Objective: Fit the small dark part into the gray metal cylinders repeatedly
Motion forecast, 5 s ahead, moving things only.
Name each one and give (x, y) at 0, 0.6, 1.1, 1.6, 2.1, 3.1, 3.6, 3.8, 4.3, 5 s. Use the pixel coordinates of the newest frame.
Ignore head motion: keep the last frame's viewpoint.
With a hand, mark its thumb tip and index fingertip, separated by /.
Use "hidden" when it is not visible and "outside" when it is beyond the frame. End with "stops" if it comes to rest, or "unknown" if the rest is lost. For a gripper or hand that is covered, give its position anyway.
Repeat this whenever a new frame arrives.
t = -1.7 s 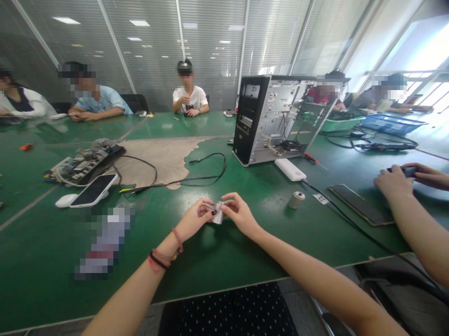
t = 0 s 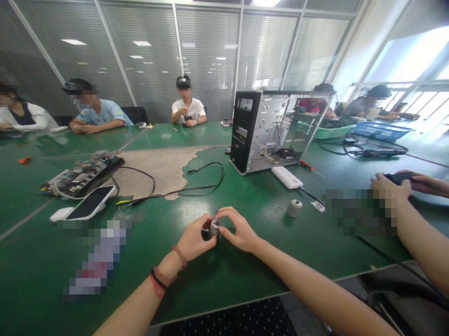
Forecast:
gray metal cylinder: (214, 228) (215, 229) (211, 225) (212, 224) (212, 225) (278, 185) (288, 193) (285, 197) stops
left hand: (215, 234)/(217, 223) (217, 237)/(218, 227) (213, 232)/(216, 222) (212, 232)/(215, 220) (199, 225)/(208, 221) stops
right hand: (221, 227)/(217, 218) (221, 222)/(218, 222) (228, 215)/(225, 214) (226, 221)/(222, 221) (220, 228)/(217, 214) (274, 187)/(278, 181) (281, 190)/(287, 183) (246, 201)/(244, 194) (223, 229)/(224, 227) (292, 190)/(292, 189)

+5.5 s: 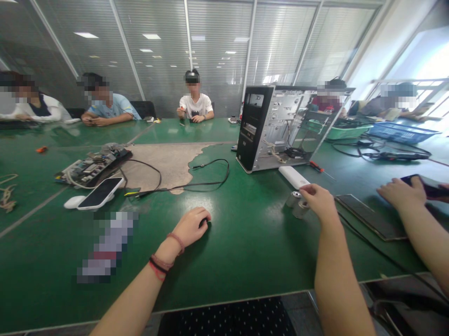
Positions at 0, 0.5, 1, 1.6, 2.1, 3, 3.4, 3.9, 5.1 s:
gray metal cylinder: (300, 210) (300, 210) (301, 209) (239, 202) (223, 216) (221, 215) (220, 215) (219, 216) (217, 219)
left hand: (205, 222)/(211, 223) (205, 222)/(211, 223) (205, 222)/(211, 223) (206, 220)/(212, 218) (208, 214)/(211, 213) (213, 215)/(214, 214) (220, 224)/(217, 214) (222, 228)/(221, 214) (224, 225)/(216, 222)
right hand: (301, 192)/(301, 191) (297, 194)/(298, 191) (297, 212)/(305, 198) (242, 202)/(242, 192) (224, 207)/(218, 212) (225, 208)/(222, 210) (220, 222)/(221, 207) (220, 227)/(219, 209) (222, 217)/(219, 215)

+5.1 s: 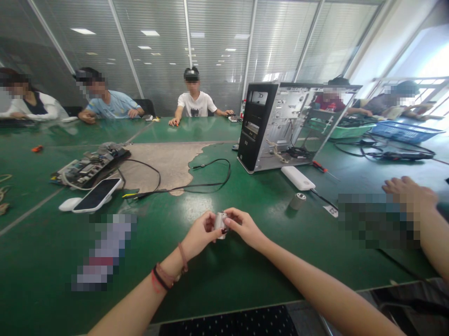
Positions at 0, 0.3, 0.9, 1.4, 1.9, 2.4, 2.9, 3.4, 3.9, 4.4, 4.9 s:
gray metal cylinder: (220, 225) (219, 220) (221, 227) (220, 228) (219, 228) (217, 225) (218, 224) (218, 225) (235, 211) (303, 213) (302, 213)
small black tool with metal tip: hidden hidden hidden hidden hidden (210, 229) (210, 228) (208, 226) (206, 223) stops
left hand: (227, 230)/(218, 226) (222, 222)/(222, 221) (226, 236)/(224, 226) (221, 236)/(223, 228) (220, 236)/(221, 228) (219, 234)/(221, 224) (220, 233)/(221, 223) (214, 237)/(217, 225) (211, 230)/(212, 225) (206, 221)/(208, 221) (207, 222)/(210, 220)
right hand: (224, 221)/(221, 218) (228, 216)/(220, 213) (226, 223)/(219, 220) (224, 227)/(222, 223) (223, 223)/(221, 222) (230, 221)/(228, 221) (231, 231)/(228, 232) (223, 234)/(219, 217) (236, 219)/(235, 206) (302, 215)/(304, 207) (298, 215)/(305, 200)

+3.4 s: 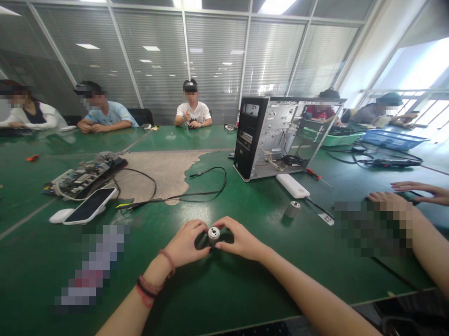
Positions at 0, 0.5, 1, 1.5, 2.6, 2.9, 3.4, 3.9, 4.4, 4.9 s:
gray metal cylinder: (293, 210) (293, 210) (293, 210) (293, 210) (293, 210) (293, 210) (293, 210) (292, 208) (225, 221) (214, 238)
gray metal cylinder: (213, 236) (230, 222) (298, 222) stops
small dark part: (223, 241) (224, 242) (224, 242) (224, 242) (308, 208) (301, 214) hidden hidden hidden hidden
left hand: (209, 248)/(212, 236) (206, 241)/(207, 236) (201, 231)/(203, 232) (202, 233)/(206, 231) (199, 234)/(205, 236) (199, 233)/(205, 236) (200, 238)/(208, 240) (200, 236)/(208, 239) (201, 236)/(210, 235) (207, 232)/(209, 230)
right hand: (218, 245)/(214, 228) (231, 229)/(229, 216) (298, 224)/(299, 216) (293, 224)/(299, 209) (309, 212)/(305, 208) (304, 217)/(300, 214) (300, 207)/(303, 200) (290, 204)/(295, 204) (230, 222)/(225, 210) (220, 233)/(220, 224)

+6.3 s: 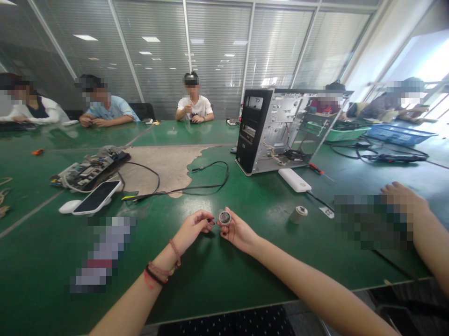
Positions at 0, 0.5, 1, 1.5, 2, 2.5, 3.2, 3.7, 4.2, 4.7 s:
gray metal cylinder: (224, 218) (224, 220) (219, 228) (216, 222) (212, 220) (215, 222) stops
left hand: (211, 221)/(213, 219) (213, 223)/(214, 221) (222, 234)/(217, 224) (219, 232)/(220, 218) (212, 224)/(215, 215) (215, 230)/(217, 218) stops
right hand: (226, 208)/(220, 217) (226, 210)/(221, 220) (221, 225)/(220, 215) (223, 223)/(223, 208) (229, 215)/(225, 209) (230, 215)/(226, 210) (220, 225)/(216, 219) (217, 223)/(213, 222) (226, 216)/(222, 216) (227, 232)/(221, 232)

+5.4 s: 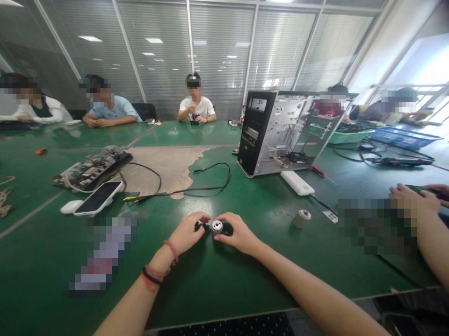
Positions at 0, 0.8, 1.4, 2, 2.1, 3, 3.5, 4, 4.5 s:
gray metal cylinder: (217, 228) (233, 207) (266, 205) (292, 203) (292, 203) (292, 203) (292, 203) (292, 203) hidden
gray metal cylinder: (302, 218) (302, 218) (302, 218) (302, 218) (302, 218) (302, 218) (302, 218) (303, 218) (268, 220)
right hand: (215, 240)/(215, 223) (231, 213)/(232, 202) unknown

